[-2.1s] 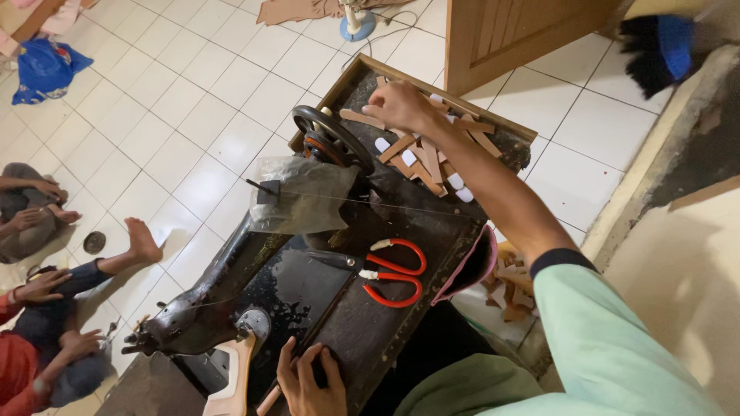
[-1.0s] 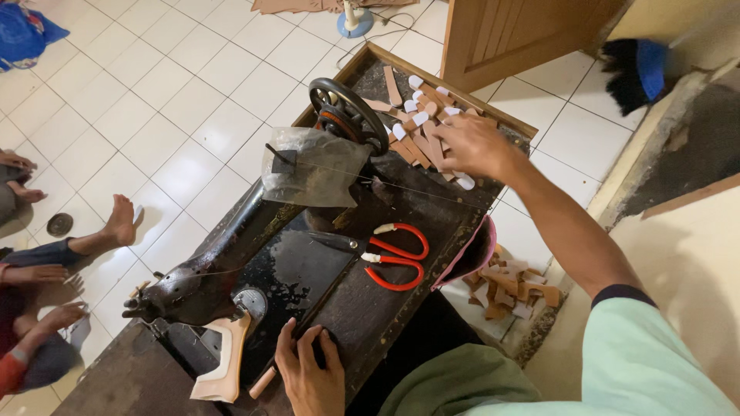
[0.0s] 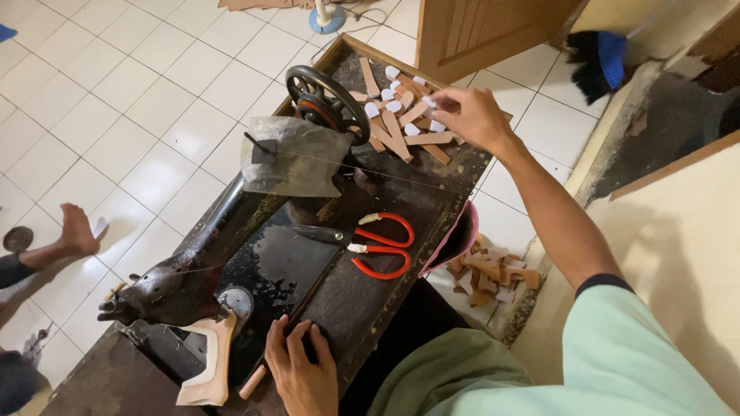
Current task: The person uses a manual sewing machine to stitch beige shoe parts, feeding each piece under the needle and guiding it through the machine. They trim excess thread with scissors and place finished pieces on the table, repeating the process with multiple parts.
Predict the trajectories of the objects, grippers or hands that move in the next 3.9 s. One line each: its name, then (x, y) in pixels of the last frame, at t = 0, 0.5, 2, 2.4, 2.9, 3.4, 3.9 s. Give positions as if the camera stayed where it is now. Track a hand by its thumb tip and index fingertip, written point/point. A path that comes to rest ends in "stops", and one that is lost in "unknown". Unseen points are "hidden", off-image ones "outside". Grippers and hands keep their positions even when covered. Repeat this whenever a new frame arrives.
narrow beige strap: (429, 139) (423, 153) (459, 106) (385, 267) (330, 320) (337, 338) (330, 338)
left hand: (314, 330)/(304, 326) (313, 329)/(303, 324) (314, 331)/(305, 327) (388, 297)/(373, 289) (317, 310)/(318, 306) (328, 329)/(328, 320) (324, 344)/(331, 327)
right hand: (434, 118)/(432, 102) (442, 145)/(441, 141) (475, 81)/(487, 83) (399, 246)/(406, 239) (328, 310)/(320, 299) (321, 305)/(318, 305) (330, 284)/(329, 275)

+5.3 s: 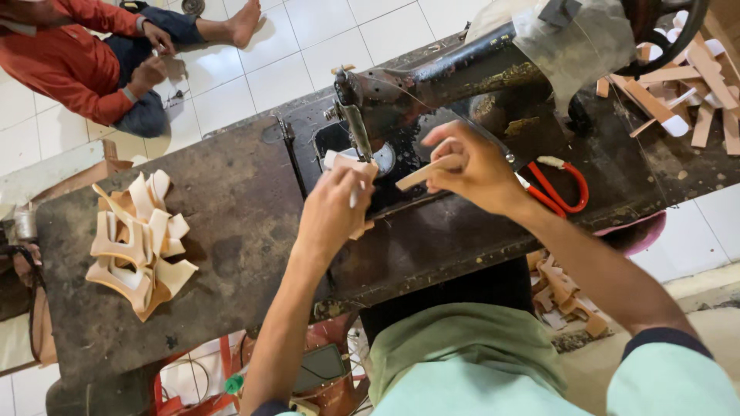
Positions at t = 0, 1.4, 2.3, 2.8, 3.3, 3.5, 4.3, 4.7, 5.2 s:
beige U-shaped shoe upper: (353, 169) (344, 161) (345, 154) (341, 150) (340, 149) (339, 149) (404, 186) (404, 180) (405, 175)
narrow beige strap: (425, 173) (397, 152) (396, 156) (390, 152) (389, 151) (389, 150) hidden hidden hidden
black sewing machine handwheel: (665, 29) hidden (655, 41) stops
left hand: (370, 189)/(363, 181) (367, 192)/(369, 162) (361, 188)/(366, 167) (360, 184)/(362, 167) (363, 179)/(363, 168) (362, 174)/(354, 154) (367, 179)/(362, 171) (367, 175)/(362, 167) (368, 173)/(362, 169)

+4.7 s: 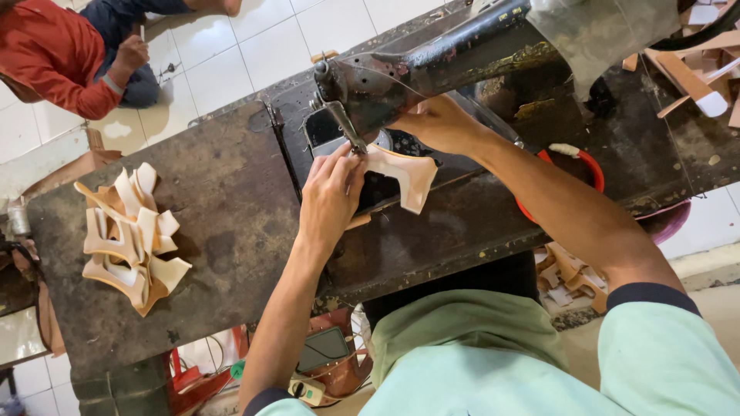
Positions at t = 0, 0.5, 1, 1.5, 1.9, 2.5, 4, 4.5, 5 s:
beige U-shaped shoe upper: (402, 171) (403, 165) (382, 159) (382, 155) (382, 153) (317, 127) (306, 81) (301, 80) (288, 97)
narrow beige strap: hidden hidden hidden hidden hidden (375, 188) (369, 156) (359, 155) (347, 156)
left hand: (362, 166)/(357, 158) (363, 164)/(356, 160) (352, 160)/(348, 152) (344, 158)/(346, 151) (342, 162)/(345, 152) (367, 172)/(350, 153) (359, 166)/(348, 137) (357, 161)/(354, 135) (357, 159)/(351, 144)
right hand: (387, 123)/(382, 122) (382, 122)/(375, 116) (382, 119)/(377, 114) (386, 121)/(384, 122) (388, 121)/(383, 120) (393, 126)/(392, 123) (391, 162)/(382, 152) (384, 119)/(378, 118) (381, 122)/(374, 122)

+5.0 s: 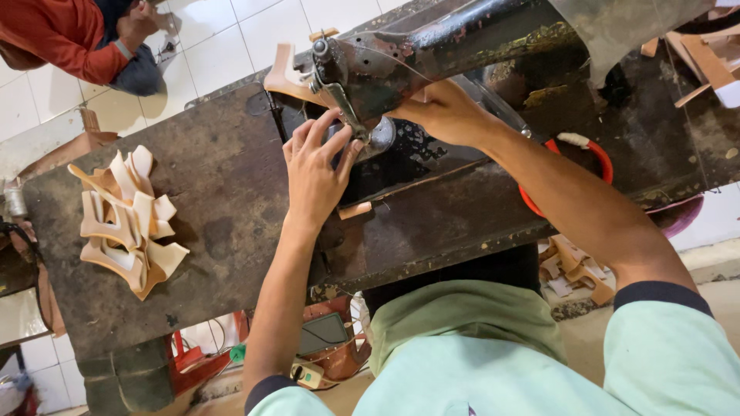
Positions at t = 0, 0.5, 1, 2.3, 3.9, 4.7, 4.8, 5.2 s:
beige U-shaped shoe upper: (287, 79) (281, 174) (316, 211) (413, 195) (403, 153) (387, 204) (381, 208) (364, 208)
narrow beige strap: (348, 142) (334, 142) (361, 148) (372, 161) (353, 156) (329, 167) (322, 173) (307, 167)
black sewing machine handwheel: (715, 10) (715, 10) (715, 10) (715, 10) hidden outside outside hidden
left hand: (358, 145)/(352, 129) (357, 157)/(347, 134) (367, 173)/(361, 149) (377, 175)/(361, 145) (356, 152)/(337, 151) (348, 218)/(340, 232) (343, 221)/(336, 235) (323, 209)/(314, 219)
right hand: (384, 107)/(377, 106) (388, 112)/(377, 109) (389, 111)/(377, 106) (397, 158)/(380, 142) outside outside outside (722, 11)/(690, 36)

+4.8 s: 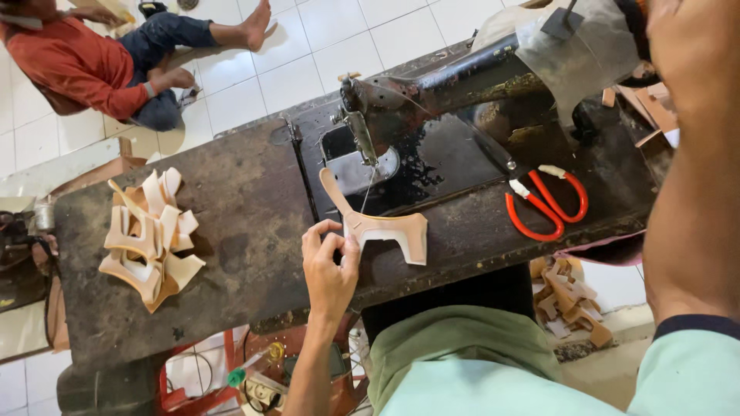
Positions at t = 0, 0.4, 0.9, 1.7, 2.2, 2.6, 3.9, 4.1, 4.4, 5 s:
beige U-shaped shoe upper: (386, 226) (370, 226) (357, 206) (339, 176) (336, 176) (334, 170) (338, 136) (327, 139) (324, 176) (371, 196)
narrow beige strap: (335, 193) (322, 188) (300, 178) (300, 146) (299, 146) (302, 140) (351, 81) (329, 101) (295, 146) (373, 186)
small white fastener tab: hidden hidden (499, 383) (388, 173) (376, 177) (372, 171) (368, 172) (368, 172) (370, 175) hidden
black sewing machine handwheel: (651, 35) hidden hidden (645, 53) stops
left hand: (351, 237)/(344, 250) (334, 226)/(325, 234) (323, 217)/(309, 204) (379, 200)/(374, 187) (380, 200)/(373, 190) (373, 201)/(375, 168) (354, 188)/(361, 171) (357, 194)/(361, 175) (386, 189)/(371, 174) (364, 181)/(350, 169)
right hand: (672, 7)/(681, 2) (652, 71)/(634, 89) (545, 372)/(526, 362) (395, 171)/(398, 167) (387, 172)/(396, 172) (430, 164)/(446, 156) (392, 132)/(373, 90) (389, 132)/(375, 103) (396, 137)/(387, 132) (396, 136)/(384, 120)

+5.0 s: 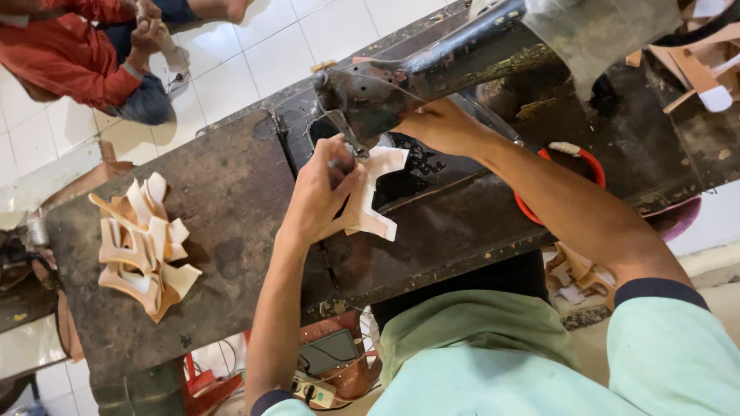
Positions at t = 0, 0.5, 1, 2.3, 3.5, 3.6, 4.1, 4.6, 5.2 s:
beige U-shaped shoe upper: (367, 191) (408, 162) (381, 143) (363, 171) (324, 132) (315, 137) stops
narrow beige strap: (367, 183) (437, 212) (456, 100) (288, 198) (273, 120) stops
folded beige shoe upper: hidden hidden hidden hidden hidden hidden (114, 249) (356, 218) (419, 233)
left hand: (358, 175)/(341, 162) (379, 181)/(350, 175) (359, 162)/(348, 135) (388, 181)/(363, 166) (357, 173)/(334, 148) (330, 185)/(308, 173) (117, 242)/(92, 270) (331, 230)/(324, 219) (402, 243)/(400, 235)
right hand: (388, 123)/(374, 105) (392, 126)/(384, 125) (384, 122)/(376, 118) (387, 124)/(382, 129) (646, 12)/outside (577, 72)/(587, 49) (395, 237)/(384, 214) (363, 238)/(361, 216) (418, 232)/(414, 220)

